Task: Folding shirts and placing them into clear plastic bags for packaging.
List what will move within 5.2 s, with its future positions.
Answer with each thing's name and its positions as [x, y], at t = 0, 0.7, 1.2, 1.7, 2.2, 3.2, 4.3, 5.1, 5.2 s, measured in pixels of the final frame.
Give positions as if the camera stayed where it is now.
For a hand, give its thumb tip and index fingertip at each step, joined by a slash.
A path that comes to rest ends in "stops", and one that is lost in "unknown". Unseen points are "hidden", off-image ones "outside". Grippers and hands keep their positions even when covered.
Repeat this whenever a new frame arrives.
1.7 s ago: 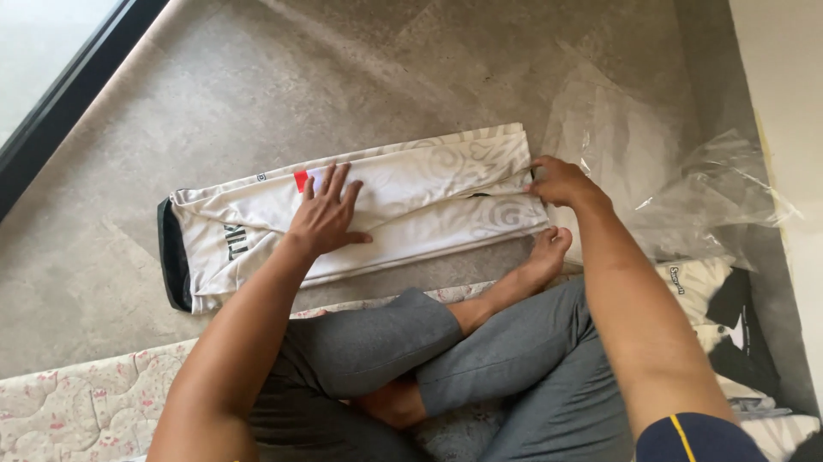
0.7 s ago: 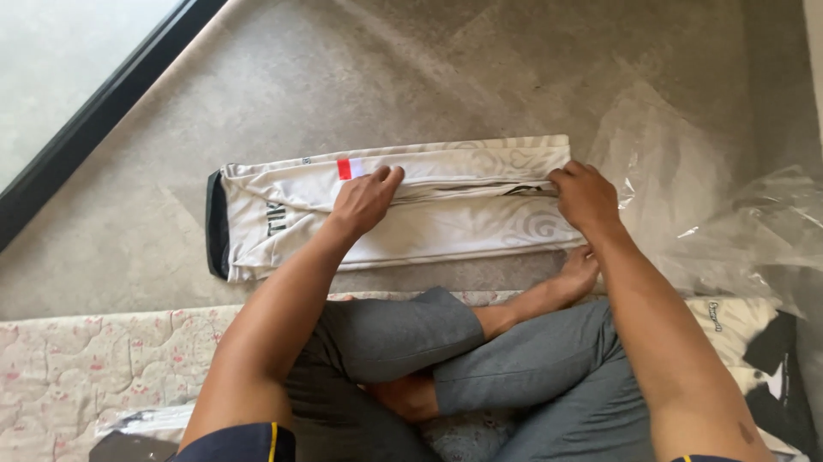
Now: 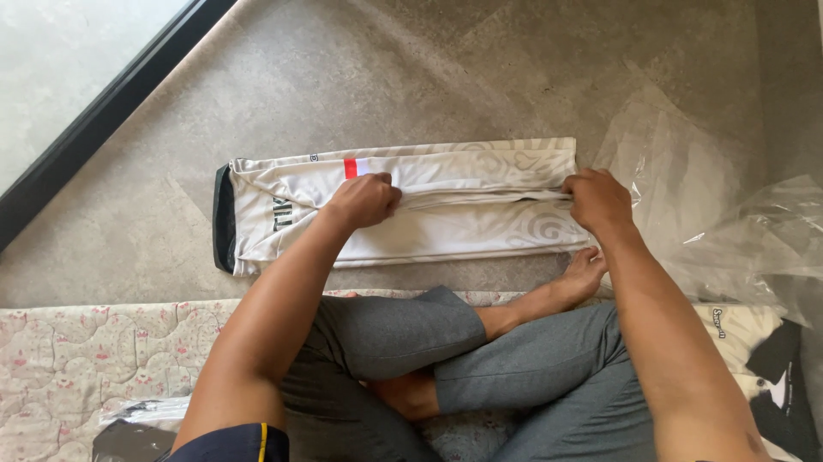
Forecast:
left hand: [388, 214]/[387, 208] [390, 206]/[386, 183] [356, 187]/[333, 152] [362, 179]/[339, 146] [363, 178]/[339, 147] [374, 201]/[348, 151] [374, 185]/[351, 149] [334, 176]/[300, 145] [336, 171]/[295, 141]
right hand: [581, 201]/[566, 192] [527, 205]/[528, 182] [538, 187]/[553, 162] [510, 173]/[513, 139] [569, 155]/[573, 136] [581, 207]/[578, 205] [410, 183]/[419, 150] [578, 202]/[588, 170] [581, 205]/[593, 177]

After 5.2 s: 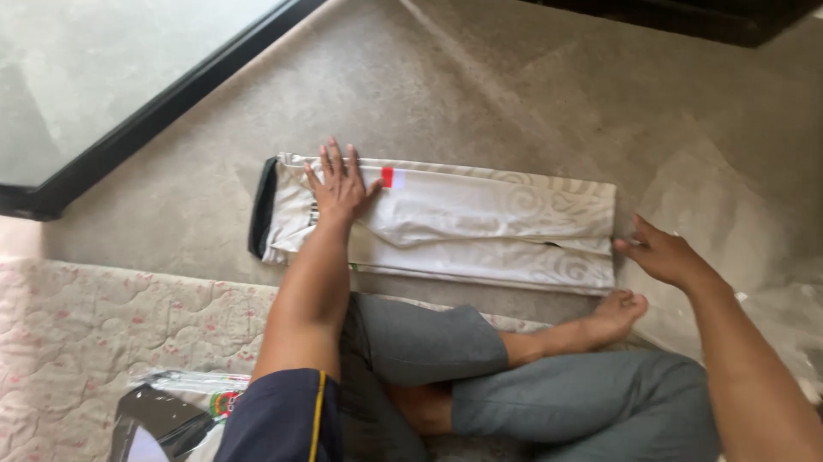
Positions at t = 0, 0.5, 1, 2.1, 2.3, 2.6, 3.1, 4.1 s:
white jersey shirt with black collar and red flag patch: [437, 223] [431, 226] [426, 230] [391, 223] [385, 223] [384, 222] [382, 220] [371, 219]
left hand: [383, 179]/[349, 147] [510, 282]/[520, 222] [529, 295]/[531, 236] [523, 233]/[512, 225] [514, 219]/[501, 231] [501, 219]/[491, 229] [467, 218]/[457, 220] [443, 214]/[430, 216]
right hand: [622, 245]/[637, 219] [583, 231]/[614, 220] [586, 223]/[601, 227] [523, 240]/[528, 224] [507, 246]/[509, 236] [501, 243]/[499, 228] [489, 263]/[497, 218] [500, 235]/[524, 215]

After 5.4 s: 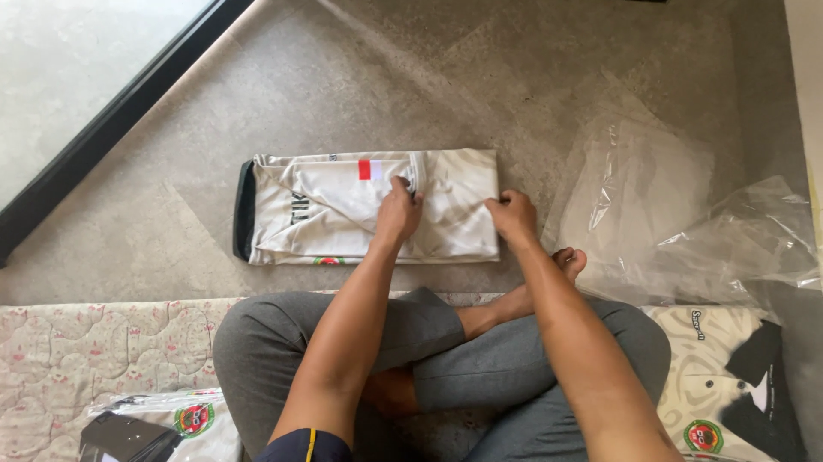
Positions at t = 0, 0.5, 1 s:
left hand: [419, 196]/[403, 185] [441, 199]/[418, 180] [428, 195]/[417, 193]

